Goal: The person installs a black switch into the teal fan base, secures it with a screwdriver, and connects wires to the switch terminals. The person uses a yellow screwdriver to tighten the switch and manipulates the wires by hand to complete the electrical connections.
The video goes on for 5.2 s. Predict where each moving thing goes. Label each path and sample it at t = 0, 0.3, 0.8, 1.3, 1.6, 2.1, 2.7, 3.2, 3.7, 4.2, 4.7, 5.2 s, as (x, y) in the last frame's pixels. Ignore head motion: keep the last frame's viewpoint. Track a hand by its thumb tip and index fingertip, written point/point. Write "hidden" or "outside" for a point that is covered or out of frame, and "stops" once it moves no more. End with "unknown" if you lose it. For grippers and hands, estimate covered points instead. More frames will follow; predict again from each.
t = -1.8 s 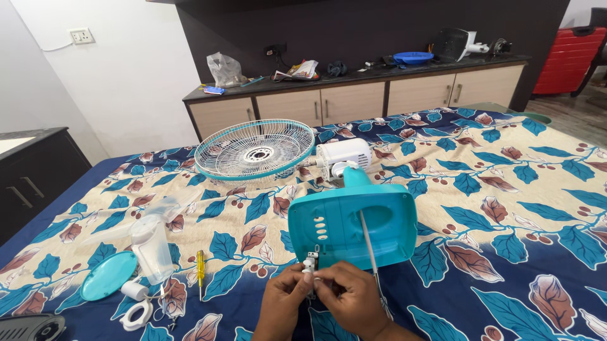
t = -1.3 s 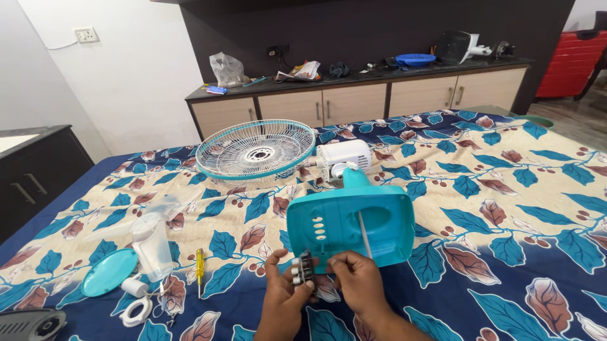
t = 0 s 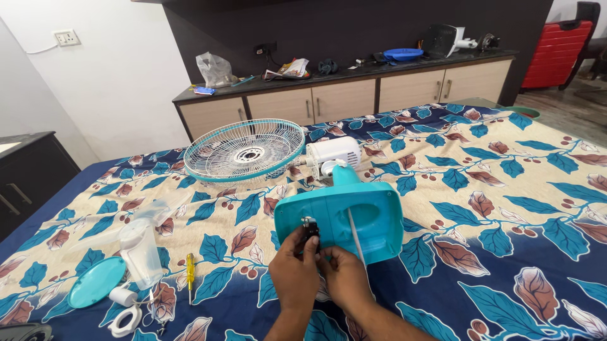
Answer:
left hand: (313, 238)/(305, 228) (311, 247)/(302, 240) (308, 252)/(289, 245) (307, 250)/(292, 248) (308, 250)/(292, 249) (313, 253)/(292, 253) (312, 253)/(293, 253) stops
right hand: (316, 256)/(317, 262) (318, 253)/(315, 260) (315, 252)/(317, 266) (316, 258)/(315, 262) (315, 258)/(315, 261) (313, 258)/(314, 262) (326, 266)/(324, 255) (325, 256)/(324, 259) (325, 259)/(324, 247) (317, 263)/(317, 261) (313, 259)/(315, 261) (312, 257)/(313, 259)

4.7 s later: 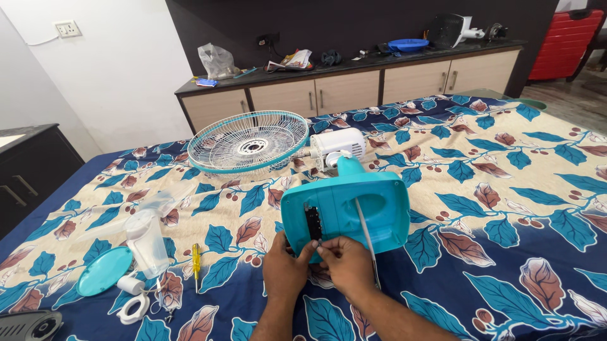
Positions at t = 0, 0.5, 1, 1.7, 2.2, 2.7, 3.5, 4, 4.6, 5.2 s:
yellow screwdriver: (196, 264) (196, 264) (196, 264) (196, 264) (195, 250) (264, 260) (334, 290) (334, 290) (327, 283) (330, 272)
left hand: (315, 242)/(298, 239) (314, 244)/(296, 237) (313, 244)/(296, 237) (306, 251)/(297, 235) (202, 265)/(200, 259) (259, 268)/(256, 251) (313, 246)/(307, 238) stops
right hand: (317, 247)/(319, 249) (316, 245)/(317, 247) (317, 246)/(314, 245) (314, 246)/(314, 246) (315, 244)/(314, 247) (315, 245)/(314, 247) (317, 243)/(315, 247) (319, 246)/(316, 249) (328, 302)/(334, 284) (326, 270)/(323, 264)

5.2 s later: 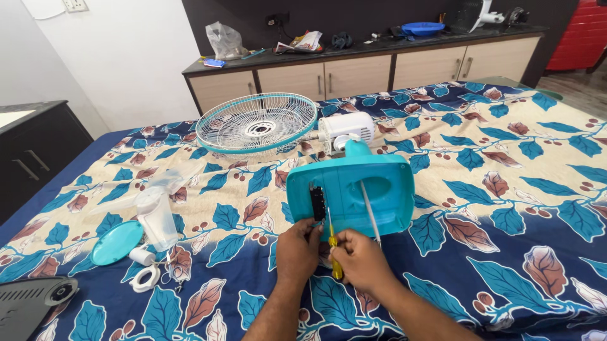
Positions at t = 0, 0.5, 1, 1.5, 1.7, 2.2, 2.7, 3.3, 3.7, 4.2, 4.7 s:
yellow screwdriver: (335, 252) (332, 249) (333, 249) (330, 259) (331, 258) (327, 259) (324, 258) (330, 264) (343, 260) (337, 258) (329, 261)
left hand: (320, 226)/(314, 221) (319, 227)/(314, 221) (321, 226)/(317, 222) (322, 225)/(317, 223) (321, 225)/(316, 222) (320, 229)/(317, 218) (321, 233)/(304, 208) (318, 233)/(296, 206) (324, 235)/(312, 216) (323, 235)/(312, 214) (336, 301)/(287, 208)
right hand: (332, 249)/(329, 244) (335, 255)/(339, 244) (336, 256)/(338, 246) (334, 244)/(327, 256) (328, 253)/(327, 256) (333, 251)/(322, 254) (322, 262)/(325, 258) (330, 261)/(323, 252) (345, 246)/(340, 253) (339, 240)/(324, 250) (334, 242)/(320, 248)

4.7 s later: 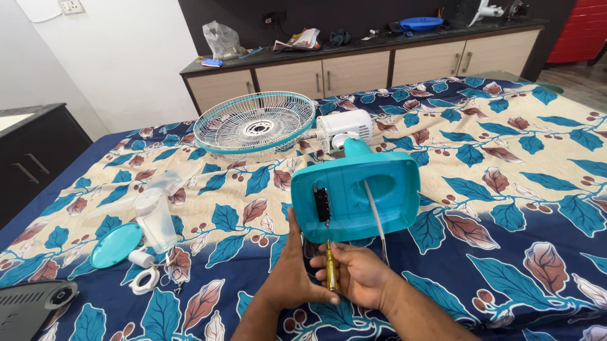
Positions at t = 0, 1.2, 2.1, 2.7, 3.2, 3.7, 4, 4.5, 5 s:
left hand: (337, 303)/(287, 209) (333, 300)/(285, 206) (336, 298)/(290, 208) (333, 297)/(292, 208) (333, 293)/(293, 209) (332, 293)/(292, 209) (333, 294)/(295, 209) (332, 299)/(297, 210) (330, 287)/(296, 209)
right hand: (335, 243)/(320, 249) (330, 252)/(319, 252) (322, 259)/(317, 259) (322, 255)/(316, 257) (322, 256)/(323, 259) (327, 255)/(321, 259) (328, 257)/(319, 257) (329, 254)/(322, 254) (321, 255)/(323, 262)

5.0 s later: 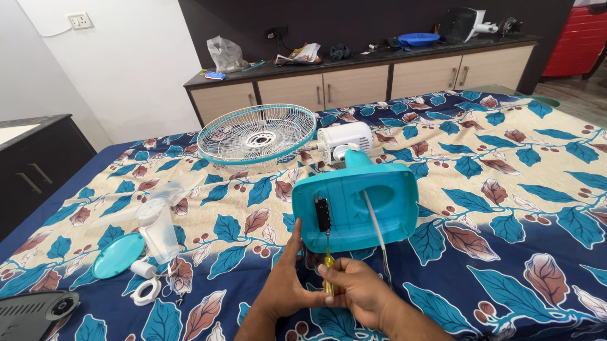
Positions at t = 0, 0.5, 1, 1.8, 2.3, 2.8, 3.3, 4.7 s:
yellow screwdriver: (329, 268) (329, 269) (329, 266) (330, 273) (318, 279) (288, 244) (230, 232) (212, 234)
left hand: (332, 299)/(297, 220) (332, 302)/(298, 220) (334, 297)/(295, 219) (326, 286)/(303, 225) (293, 243)/(304, 252) (265, 236)/(271, 232) (222, 241)/(229, 242) (233, 255)/(209, 248)
right hand: (323, 266)/(324, 274) (334, 262)/(321, 266) (328, 265)/(324, 270) (327, 269)/(324, 273) (320, 279)/(317, 287) (363, 243)/(359, 240) (394, 220)/(416, 208) (393, 223)/(407, 213)

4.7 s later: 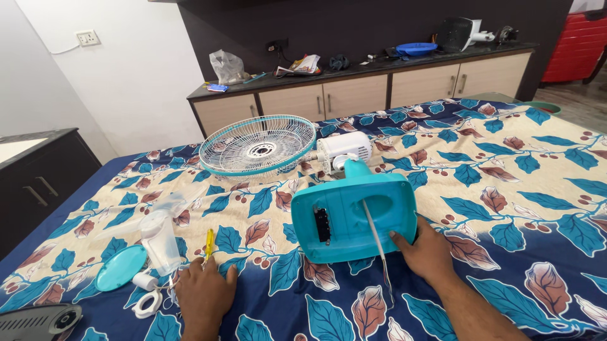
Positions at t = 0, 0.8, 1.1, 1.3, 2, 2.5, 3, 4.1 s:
table fan with teal base: (354, 209) (354, 210) (353, 209) (353, 210) (353, 210) (353, 210) (353, 209) (338, 214)
left hand: (234, 267)/(210, 261) (327, 235)/(304, 213) (330, 225)/(314, 209) (331, 225)/(314, 209) (319, 210)/(316, 205) (319, 210)/(316, 206) (330, 221)/(311, 205) (306, 208)/(301, 209)
right hand: (391, 234)/(406, 223) (392, 232)/(404, 221) (392, 233)/(403, 221) (392, 233)/(403, 220) (391, 233)/(403, 221) (392, 233)/(403, 221) (393, 234)/(403, 221) (383, 249)/(392, 239)

